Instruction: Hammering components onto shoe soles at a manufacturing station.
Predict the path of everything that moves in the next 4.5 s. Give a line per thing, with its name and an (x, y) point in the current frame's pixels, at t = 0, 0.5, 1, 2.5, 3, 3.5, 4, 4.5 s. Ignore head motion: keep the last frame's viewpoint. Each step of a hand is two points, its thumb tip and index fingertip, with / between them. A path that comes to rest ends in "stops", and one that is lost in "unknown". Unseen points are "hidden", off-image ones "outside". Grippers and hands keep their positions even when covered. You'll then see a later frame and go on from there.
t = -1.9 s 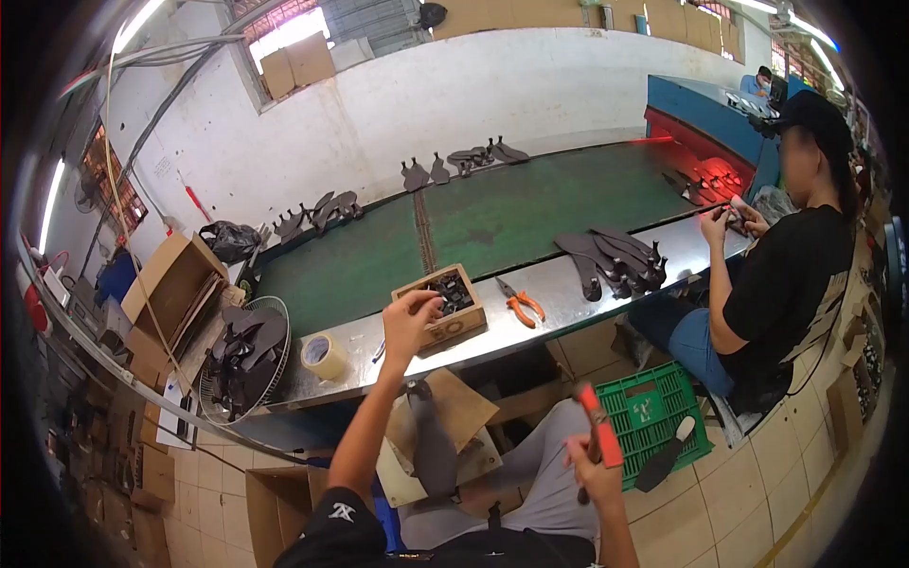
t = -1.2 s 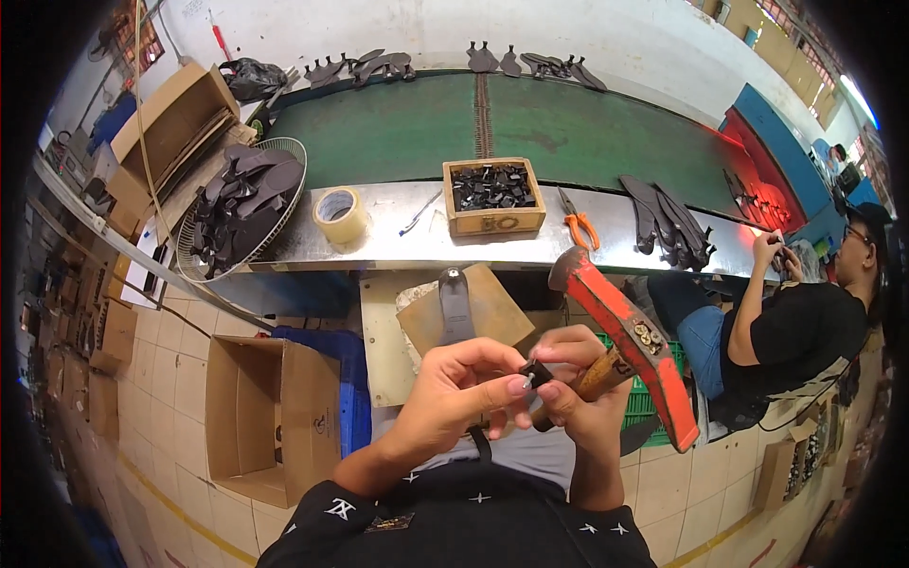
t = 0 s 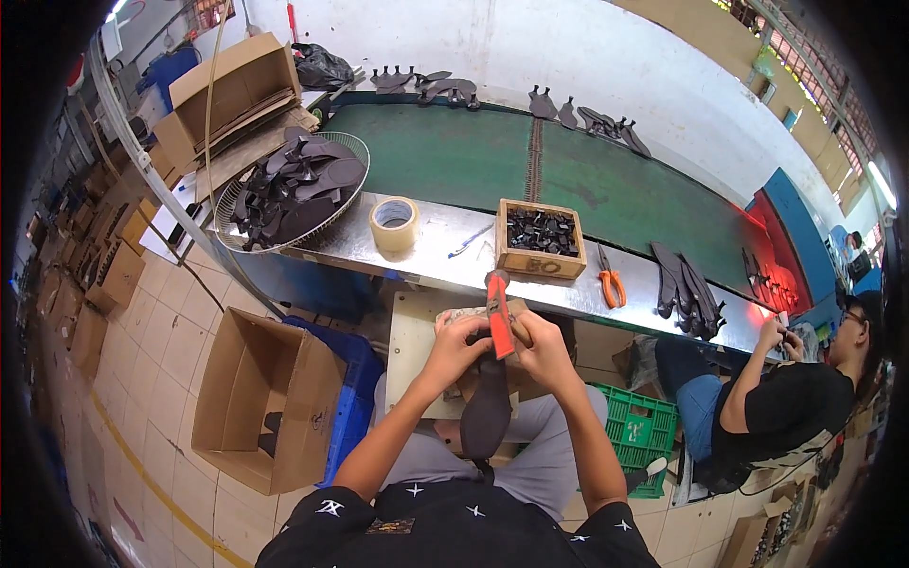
red-headed hammer with wooden handle: (504, 319) (512, 320) (524, 337) (495, 347) (499, 358) (499, 358) (499, 358) (580, 340)
dark heeled shoe sole: (487, 398) (490, 401) (489, 401) (493, 459) (484, 523) (481, 535) (508, 508) (496, 446)
small black heel tip: (481, 335) (488, 333) (494, 332) (507, 407) (549, 502) (543, 505) (539, 461) (515, 374)
left hand: (495, 341)/(492, 327) (498, 341)/(499, 322) (495, 341)/(496, 328) (509, 427)/(515, 424) (523, 517)/(540, 524) (514, 528)/(515, 529) (523, 484)/(523, 486) (510, 391)/(518, 375)
right hand: (512, 339)/(509, 323) (511, 339)/(515, 326) (532, 359)/(532, 347) (512, 369)/(513, 343) (545, 511)/(540, 491) (541, 516)/(534, 491) (531, 389)/(539, 363) (567, 384)/(564, 368)

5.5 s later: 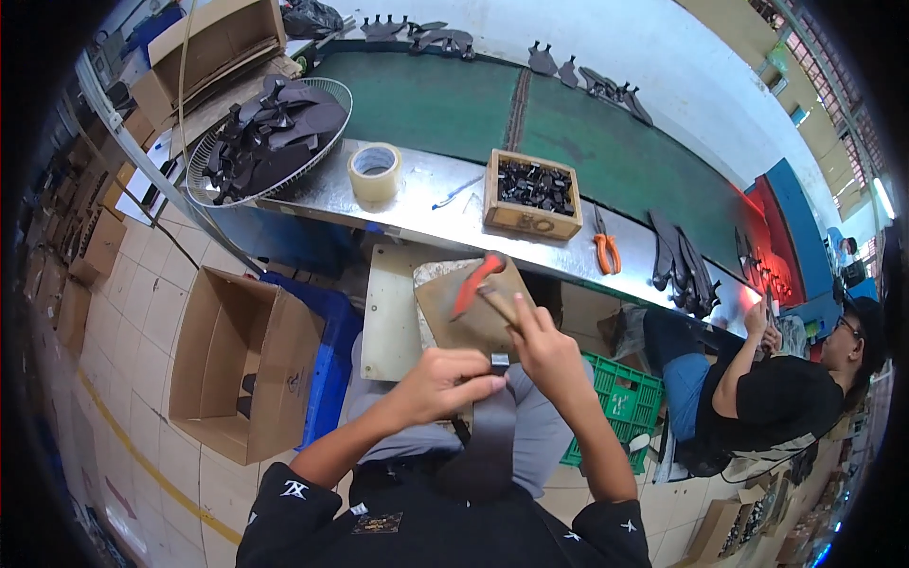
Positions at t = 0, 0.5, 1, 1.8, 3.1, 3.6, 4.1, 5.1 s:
red-headed hammer with wooden handle: (490, 294) (472, 325) (472, 325) (472, 325) (472, 325) (472, 325) (457, 316) (453, 320)
dark heeled shoe sole: (490, 440) (470, 511) (454, 520) (306, 89) (322, 87) stops
small black heel tip: (500, 361) (525, 469) (525, 479) hidden hidden hidden hidden hidden
dark heeled shoe sole: hidden hidden hidden hidden (704, 255) (722, 239) (400, 357) (378, 317)
left hand: (497, 387)/(487, 384) (508, 486)/(522, 490) (498, 503)/(501, 503) (271, 95)/(270, 97) (396, 243)/(399, 209) (529, 311)/(551, 242) (389, 300)/(378, 297) (357, 273)/(330, 249)
right hand: (511, 335)/(519, 301) (530, 481)/(511, 456) (524, 498)/(514, 467) (430, 264)/(423, 236) (696, 266)/(708, 257) (645, 275)/(646, 258) (491, 343)/(523, 281) (466, 370)/(492, 331)

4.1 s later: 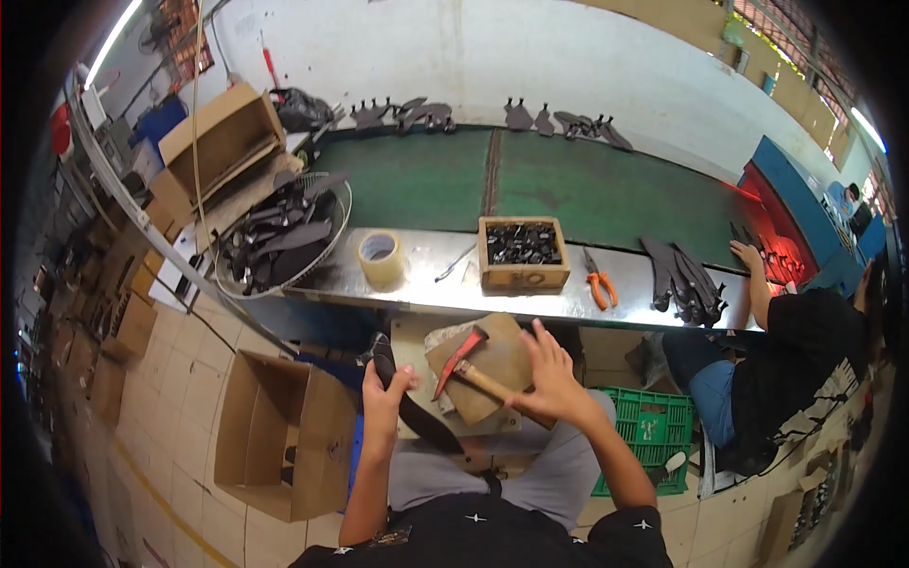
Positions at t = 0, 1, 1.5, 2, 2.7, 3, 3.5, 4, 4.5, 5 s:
red-headed hammer with wooden handle: (473, 375) (470, 378) (638, 424) (641, 438) (657, 396) (636, 405) (604, 386) (506, 330) (473, 357) (510, 351)
dark heeled shoe sole: (409, 406) (391, 378) (481, 404) (470, 355) (470, 355) (470, 355) (470, 355) (487, 411) (489, 420) (484, 413)
small black heel tip: hidden hidden hidden hidden (573, 388) (549, 412) (538, 389) (482, 349) stops
left hand: (408, 367)/(399, 365) (378, 346)/(354, 328) (482, 354)/(445, 312) (513, 248)/(512, 245) (557, 399)/(556, 397) (535, 426)/(534, 414) (508, 401)/(502, 377) (483, 358)/(479, 343) (477, 366)/(476, 352) (484, 364)/(481, 354)
right hand: (506, 394)/(528, 335) (486, 422)/(505, 383) (605, 446)/(610, 435) (614, 446)/(606, 445) (600, 403)/(598, 381) (554, 434)/(559, 404) (544, 400)/(547, 386) (491, 352)/(491, 339) (490, 365)/(483, 347) (516, 386)/(517, 360)

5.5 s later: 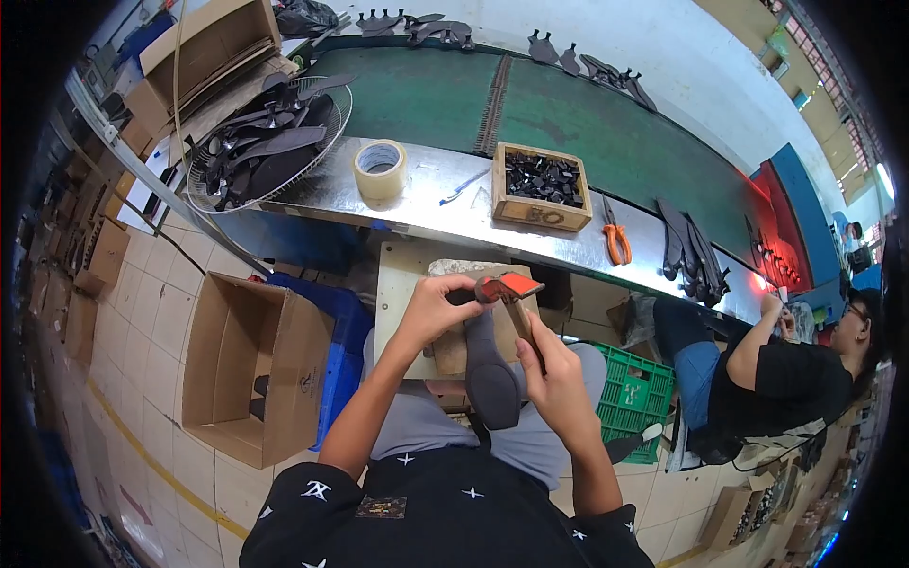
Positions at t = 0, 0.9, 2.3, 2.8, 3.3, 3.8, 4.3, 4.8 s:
red-headed hammer with wooden handle: (514, 305) (532, 317) (489, 339) stops
dark heeled shoe sole: (489, 366) (488, 367) (488, 473) (518, 504) (497, 445) (195, 98) hidden hidden
small black heel tip: (480, 295) (480, 294) (511, 411) (551, 464) (510, 379) hidden hidden hidden
dark heeled shoe sole: hidden hidden hidden hidden hidden (716, 242) (704, 249) (527, 254)
left hand: (485, 306)/(482, 291) (479, 306)/(483, 287) (512, 434)/(503, 447) (547, 478)/(548, 504) (512, 392)/(524, 410) (188, 108)/(165, 113) (347, 186)/(342, 155) (524, 288)/(526, 249)
right hand: (523, 347)/(529, 311) (529, 357)/(537, 329) (502, 389)/(496, 358) (589, 455)/(529, 467) (559, 392)/(525, 379) (674, 298)/(666, 295) (712, 266)/(713, 268) (611, 282)/(548, 271)

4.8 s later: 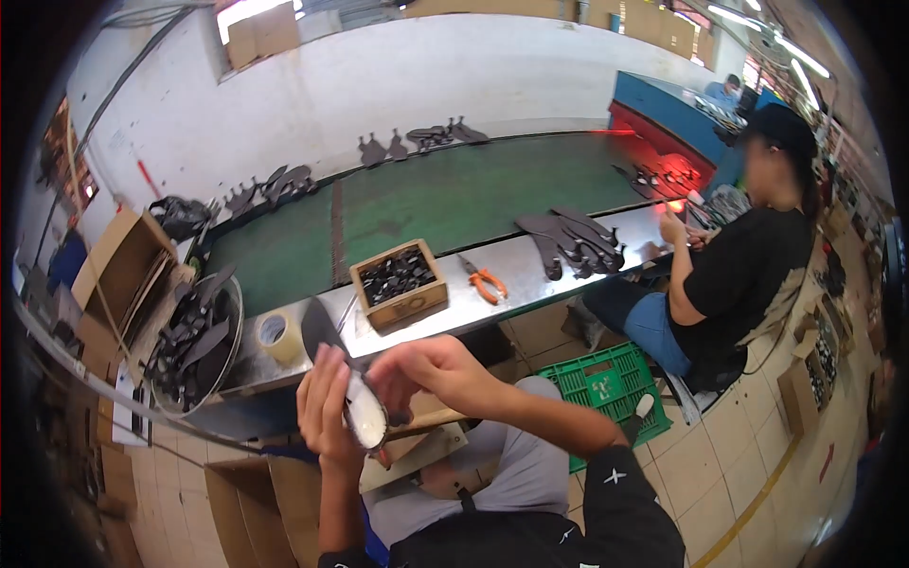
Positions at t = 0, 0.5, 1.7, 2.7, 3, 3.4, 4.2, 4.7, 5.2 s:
red-headed hammer with wooden handle: (415, 425) (502, 424) (552, 374) (420, 358) (399, 361) (384, 393) (406, 393) (426, 394) (414, 379)
dark heeled shoe sole: (341, 366) (386, 440) (392, 447) (401, 432) (411, 449) stops
small black heel tip: hidden hidden (421, 366) (400, 388) (390, 385) (390, 388) (391, 393) stops
left hand: (364, 387)/(336, 364) (367, 409)/(372, 413) (421, 373)/(445, 380) (394, 378)/(385, 365) (392, 399)/(383, 384) (390, 402)/(382, 386) (389, 404)/(387, 390) (402, 409)/(356, 367) (397, 405)/(392, 386)
right hand: (402, 353)/(367, 368) (520, 444)/(515, 417) (517, 392)/(505, 383) (405, 392)/(406, 383) (396, 387)/(394, 377) (398, 393)/(388, 383) (422, 411)/(413, 407) (425, 440)/(419, 412) (427, 399)/(422, 396)

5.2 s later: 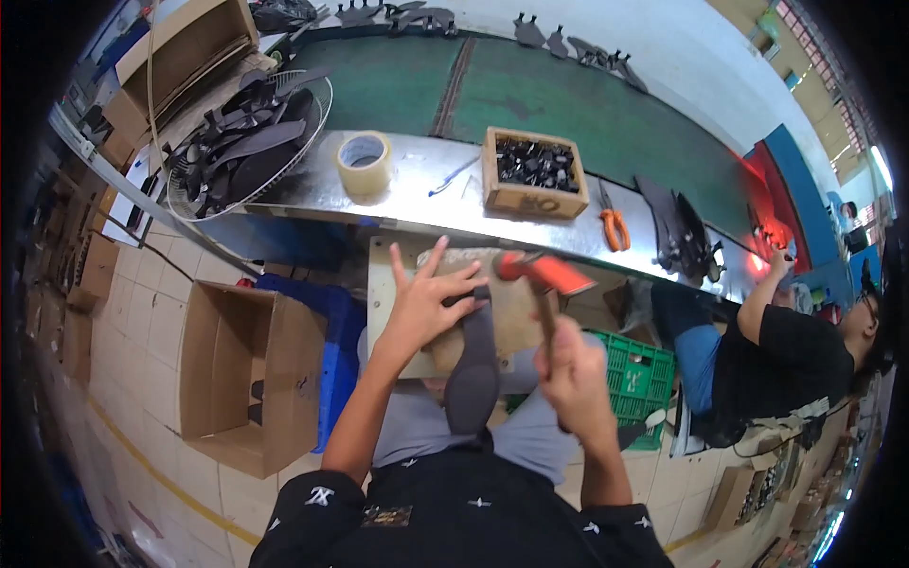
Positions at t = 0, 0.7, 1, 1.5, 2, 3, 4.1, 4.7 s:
red-headed hammer with wooden handle: (547, 298) (486, 323) (486, 323) (486, 323) (486, 323) (486, 323) (590, 408) (604, 383)
dark heeled shoe sole: (474, 369) (489, 484) (505, 490) (510, 498) (267, 84) hidden hidden hidden
small black heel tip: (481, 293) (515, 433) (530, 435) (539, 446) (187, 127) hidden hidden hidden
dark heeled shoe sole: hidden hidden hidden hidden hidden (618, 127) (456, 331) (456, 331)
left hand: (477, 305)/(480, 280) (520, 449)/(520, 464) (528, 456)/(542, 470) (538, 459)/(542, 485) (198, 108)/(198, 119) (456, 263)/(464, 173) (518, 165)/(505, 158) (532, 167)/(528, 164)
right hand: (555, 330)/(536, 317) (545, 430)/(492, 419) (562, 430)/(504, 435) (573, 432)/(513, 446) (632, 363)/(611, 358) (602, 213)/(606, 188) (569, 407)/(566, 403) (590, 382)/(595, 365)

